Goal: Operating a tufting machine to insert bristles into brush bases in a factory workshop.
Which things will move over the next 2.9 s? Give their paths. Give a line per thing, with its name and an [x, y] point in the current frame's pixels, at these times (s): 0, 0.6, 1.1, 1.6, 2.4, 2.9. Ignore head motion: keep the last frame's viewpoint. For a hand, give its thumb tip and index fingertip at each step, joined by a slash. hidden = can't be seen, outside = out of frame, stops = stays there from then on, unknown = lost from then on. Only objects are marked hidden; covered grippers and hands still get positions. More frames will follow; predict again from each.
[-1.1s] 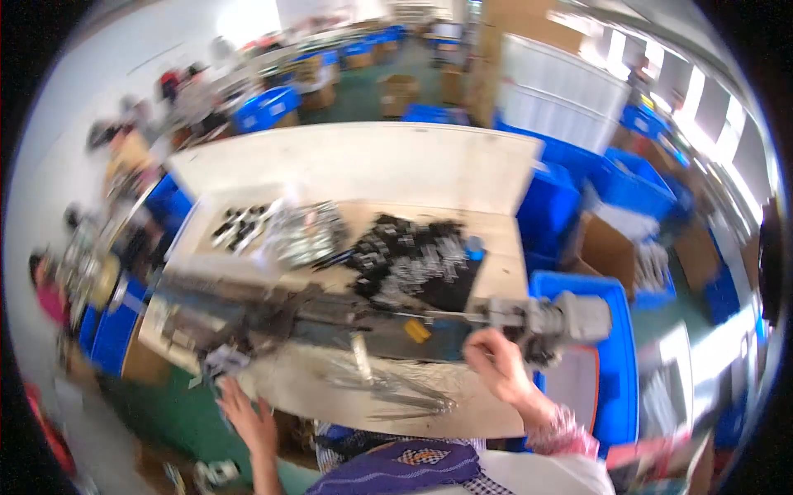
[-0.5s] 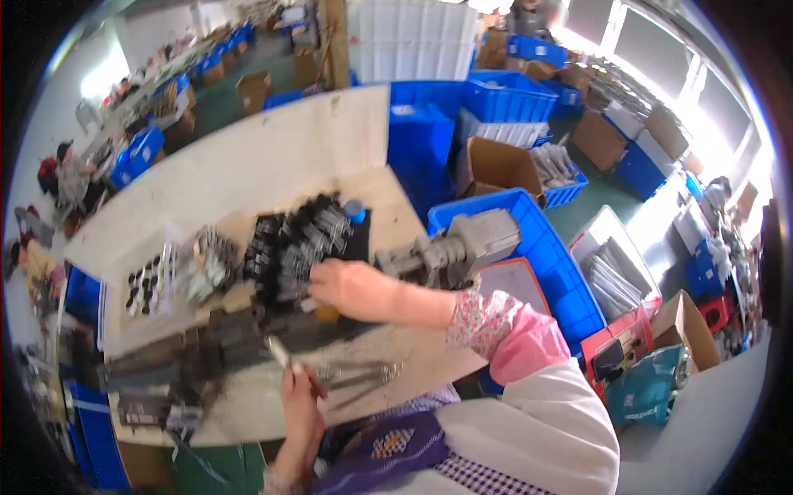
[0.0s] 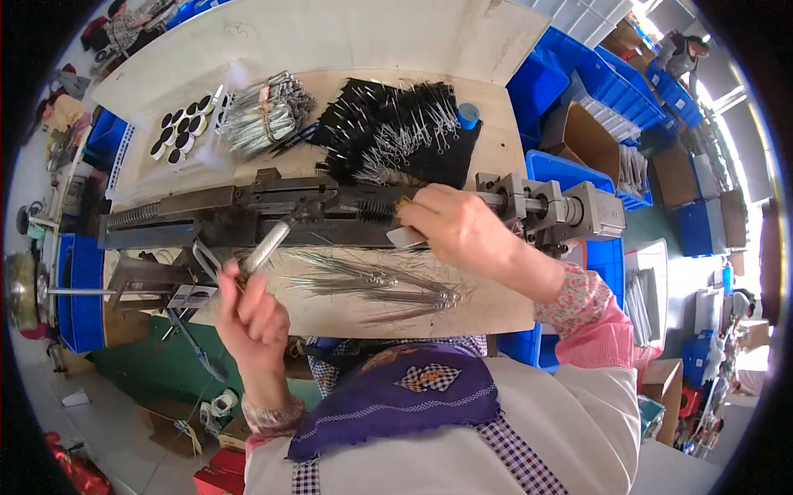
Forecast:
silver machine lever handle: [265, 247] [260, 247] [260, 247] [333, 243] [355, 237] [355, 237]
small flat metal plate: [405, 236] [417, 200] [356, 181] [358, 183] [415, 271] hidden
small yellow block: [404, 204] [411, 218] [411, 219] [411, 219] [411, 219] [427, 216]
left hand: [225, 275]/[227, 271] [398, 214]/[394, 216] [294, 246]/[328, 248] [316, 229]/[352, 232] [270, 277]/[285, 284] [225, 268]/[243, 270]
right hand: [425, 217]/[418, 212] [424, 207]/[415, 195] [349, 188]/[348, 173] [350, 190]/[349, 182] [416, 244]/[398, 231] [435, 208]/[440, 200]

